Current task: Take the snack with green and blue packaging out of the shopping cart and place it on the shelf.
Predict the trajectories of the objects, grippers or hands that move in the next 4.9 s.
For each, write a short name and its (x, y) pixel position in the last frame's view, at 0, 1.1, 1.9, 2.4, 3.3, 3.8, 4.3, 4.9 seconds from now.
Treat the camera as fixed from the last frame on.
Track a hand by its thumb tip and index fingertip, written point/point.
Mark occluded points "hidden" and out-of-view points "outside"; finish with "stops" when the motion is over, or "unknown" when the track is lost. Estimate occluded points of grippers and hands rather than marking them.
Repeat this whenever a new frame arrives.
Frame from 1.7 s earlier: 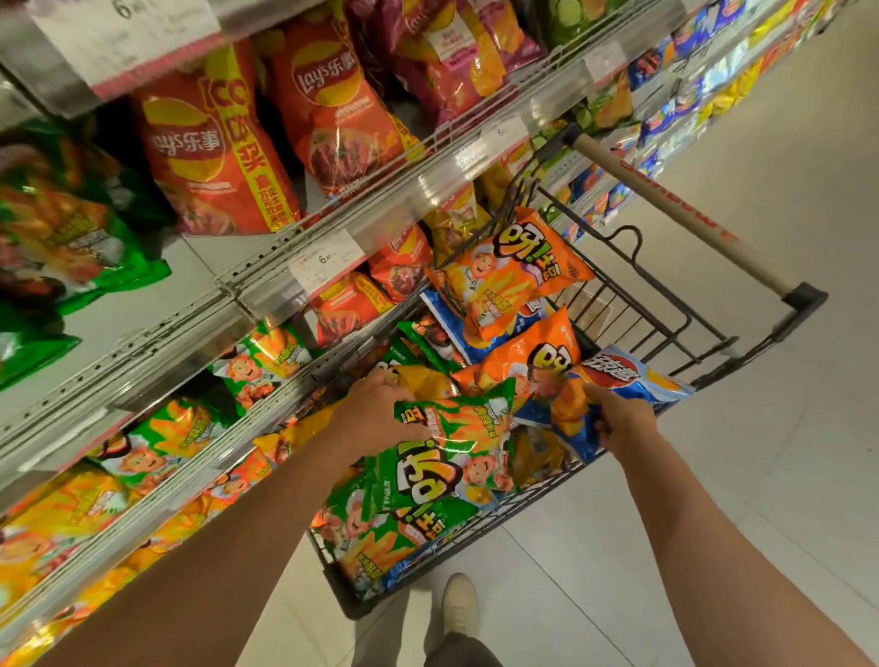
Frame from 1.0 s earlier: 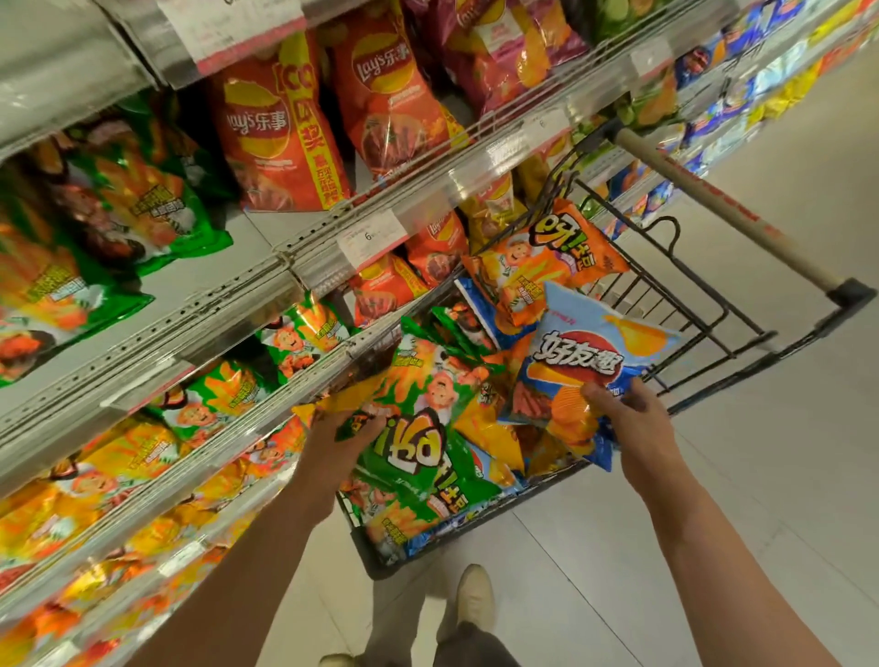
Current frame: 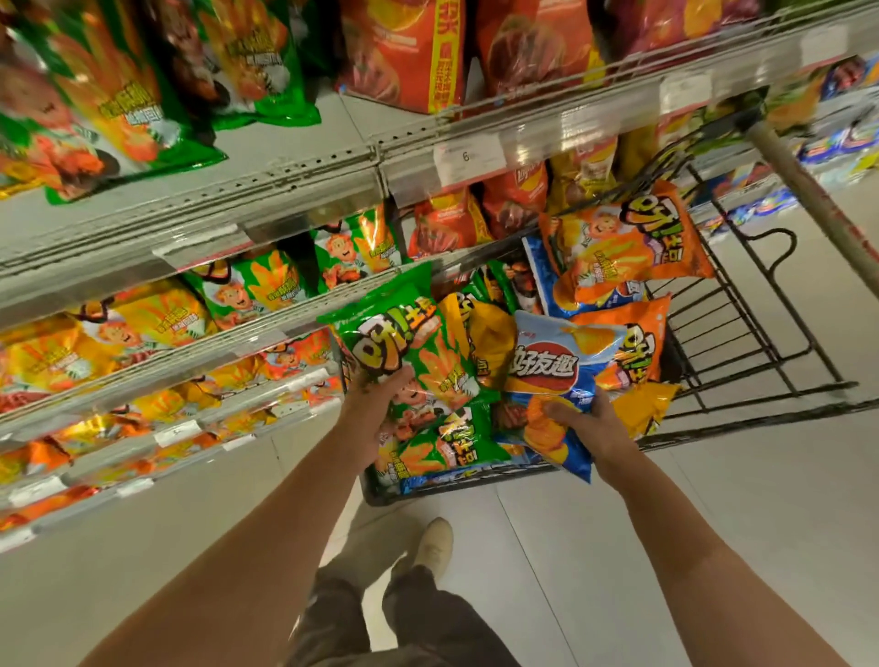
green potato stick bag: (405, 351) (88, 598) outside (227, 93) (273, 82) (282, 93) stops
blue ridged chip bag: (554, 388) (245, 553) (209, 478) (449, 245) (417, 245) (143, 264) outside outside
left hand: (414, 373)/(402, 364) outside/(23, 613) outside (157, 39)/(158, 68) (241, 46)/(230, 69) outside outside outside
right hand: (544, 406)/(559, 381) (239, 596)/(269, 519) (209, 517)/(258, 429) (457, 255)/(485, 210) (428, 256)/(441, 198) (161, 290)/(158, 239) outside outside

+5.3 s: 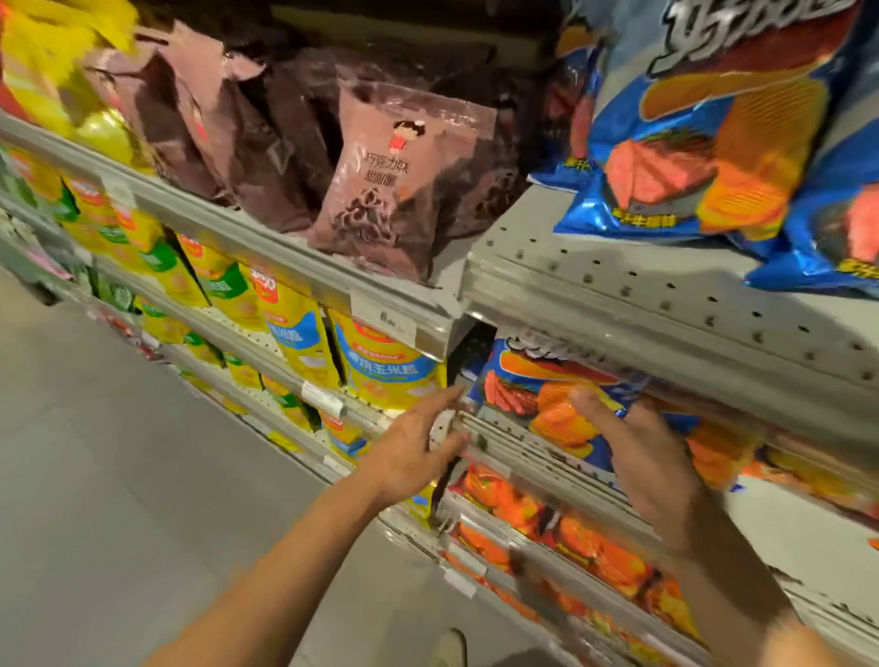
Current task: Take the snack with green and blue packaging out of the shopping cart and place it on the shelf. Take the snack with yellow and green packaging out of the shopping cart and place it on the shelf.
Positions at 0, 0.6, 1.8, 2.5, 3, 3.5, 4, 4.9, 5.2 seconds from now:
blue ridged chip bag: (556, 396) (535, 388) hidden hidden hidden hidden hidden hidden hidden
left hand: (470, 434)/(464, 385) (479, 400)/(473, 397) outside outside outside outside unknown
right hand: (574, 393)/(584, 431) (540, 376)/(600, 358) outside unknown

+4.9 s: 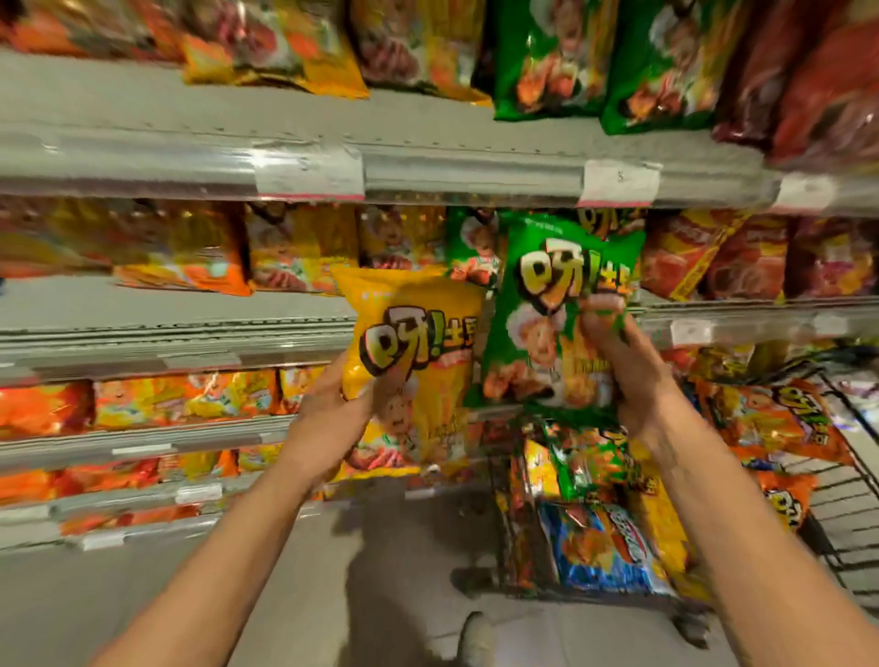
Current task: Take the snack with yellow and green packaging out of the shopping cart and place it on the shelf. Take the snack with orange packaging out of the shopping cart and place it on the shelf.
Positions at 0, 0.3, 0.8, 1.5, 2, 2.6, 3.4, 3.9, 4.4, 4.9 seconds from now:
yellow potato stick bag: (409, 371) (386, 330) (435, 328) (422, 332) (304, 284) (407, 272) (400, 265) stops
green potato stick bag: (556, 316) (518, 259) stops
left hand: (403, 365)/(396, 349) (385, 318)/(380, 309) (432, 320)/(424, 320) (403, 321)/(395, 326) (261, 244)/(265, 253) (391, 244)/(367, 228) (562, 369)/(551, 326) (693, 443)/(693, 419) (753, 411)/(750, 385) (790, 420)/(762, 402)
right hand: (582, 314)/(575, 305) (549, 236)/(538, 237) (531, 247)/(525, 253) (545, 256)/(572, 234) (380, 271)/(380, 255) (417, 322)/(435, 271) (577, 412)/(585, 372) (757, 510)/(770, 497) (759, 524)/(764, 541) (750, 499)/(727, 509)

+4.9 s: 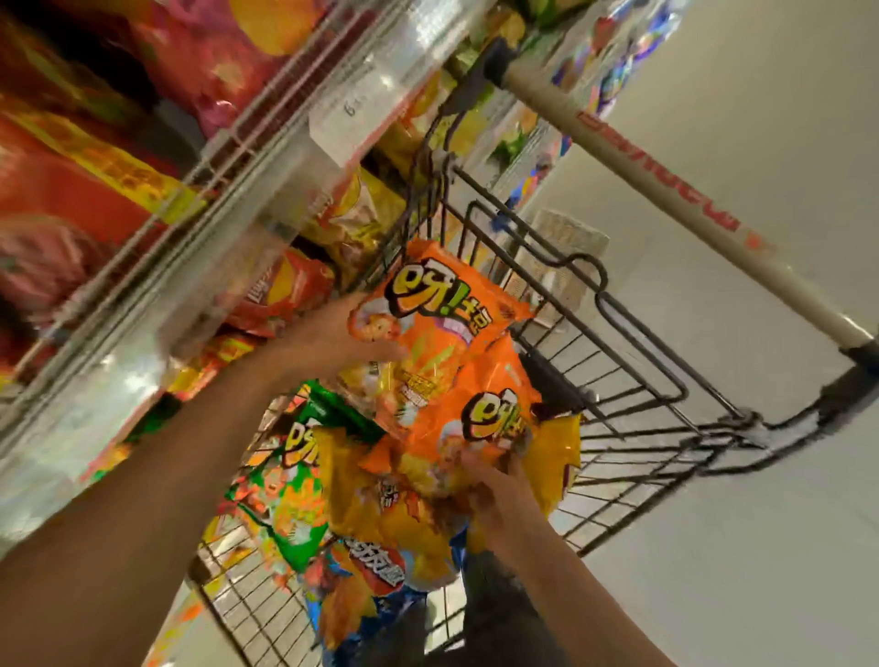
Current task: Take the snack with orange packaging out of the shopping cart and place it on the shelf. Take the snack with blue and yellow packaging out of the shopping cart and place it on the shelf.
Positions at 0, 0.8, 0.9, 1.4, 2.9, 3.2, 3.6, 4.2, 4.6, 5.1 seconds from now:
orange potato stick bag: (426, 330) outside outside hidden outside outside outside stops
orange potato stick bag: (470, 417) (386, 588) outside outside outside outside outside stops
left hand: (409, 353)/(395, 309) outside outside unknown
right hand: (453, 457)/(470, 432) (374, 617)/(384, 556) outside outside outside outside outside outside outside (355, 547)/(419, 481)

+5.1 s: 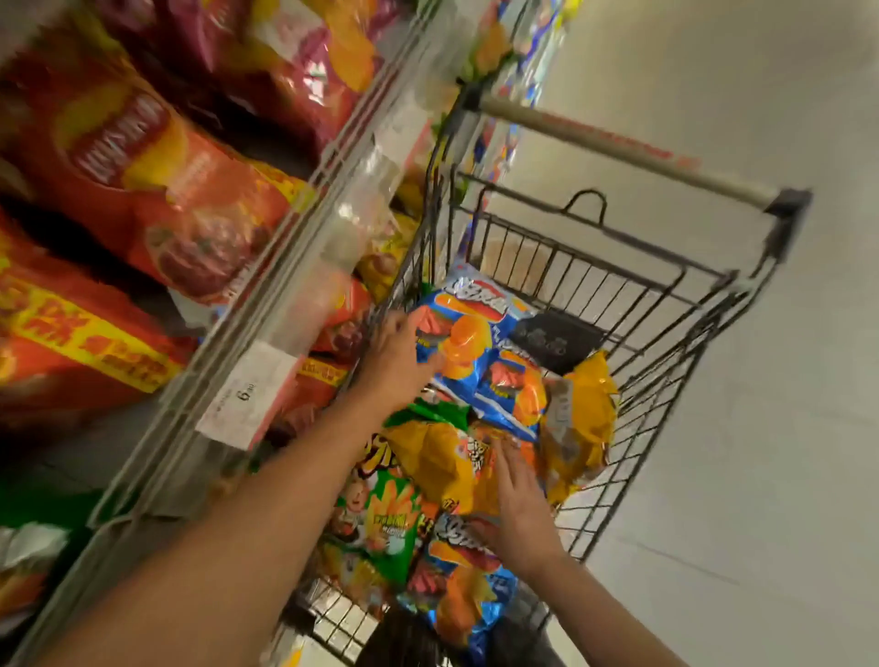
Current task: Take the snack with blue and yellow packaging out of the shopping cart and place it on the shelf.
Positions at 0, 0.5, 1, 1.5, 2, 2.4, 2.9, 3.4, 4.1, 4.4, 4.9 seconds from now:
blue ridged chip bag: (464, 327) (465, 335) (460, 320) outside hidden hidden hidden hidden hidden hidden hidden
yellow potato stick bag: (446, 465) (460, 455) (555, 435) (672, 632) hidden hidden hidden hidden hidden hidden hidden
left hand: (441, 357)/(417, 314) (473, 323)/(432, 300) (460, 309)/(398, 260) outside unknown
right hand: (461, 518)/(499, 434) (480, 486)/(485, 423) (549, 449)/(532, 413) (659, 665)/(651, 651) unknown

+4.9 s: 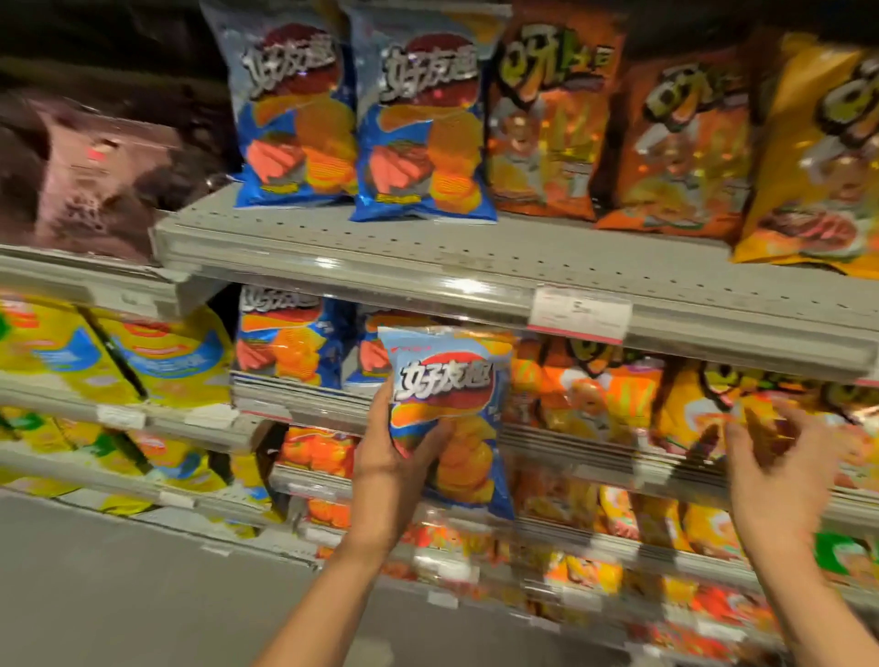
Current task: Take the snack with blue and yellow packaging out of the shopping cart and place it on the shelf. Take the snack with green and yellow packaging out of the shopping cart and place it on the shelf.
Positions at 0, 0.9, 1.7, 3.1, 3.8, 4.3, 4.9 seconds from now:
blue ridged chip bag: (450, 417) (398, 352) (383, 351) hidden hidden hidden hidden
left hand: (441, 418)/(398, 364) (397, 354)/(353, 319) (404, 386)/(340, 333) outside outside outside outside
right hand: (714, 427)/(744, 413) (414, 413)/(409, 363) (405, 381)/(395, 324) outside outside outside outside

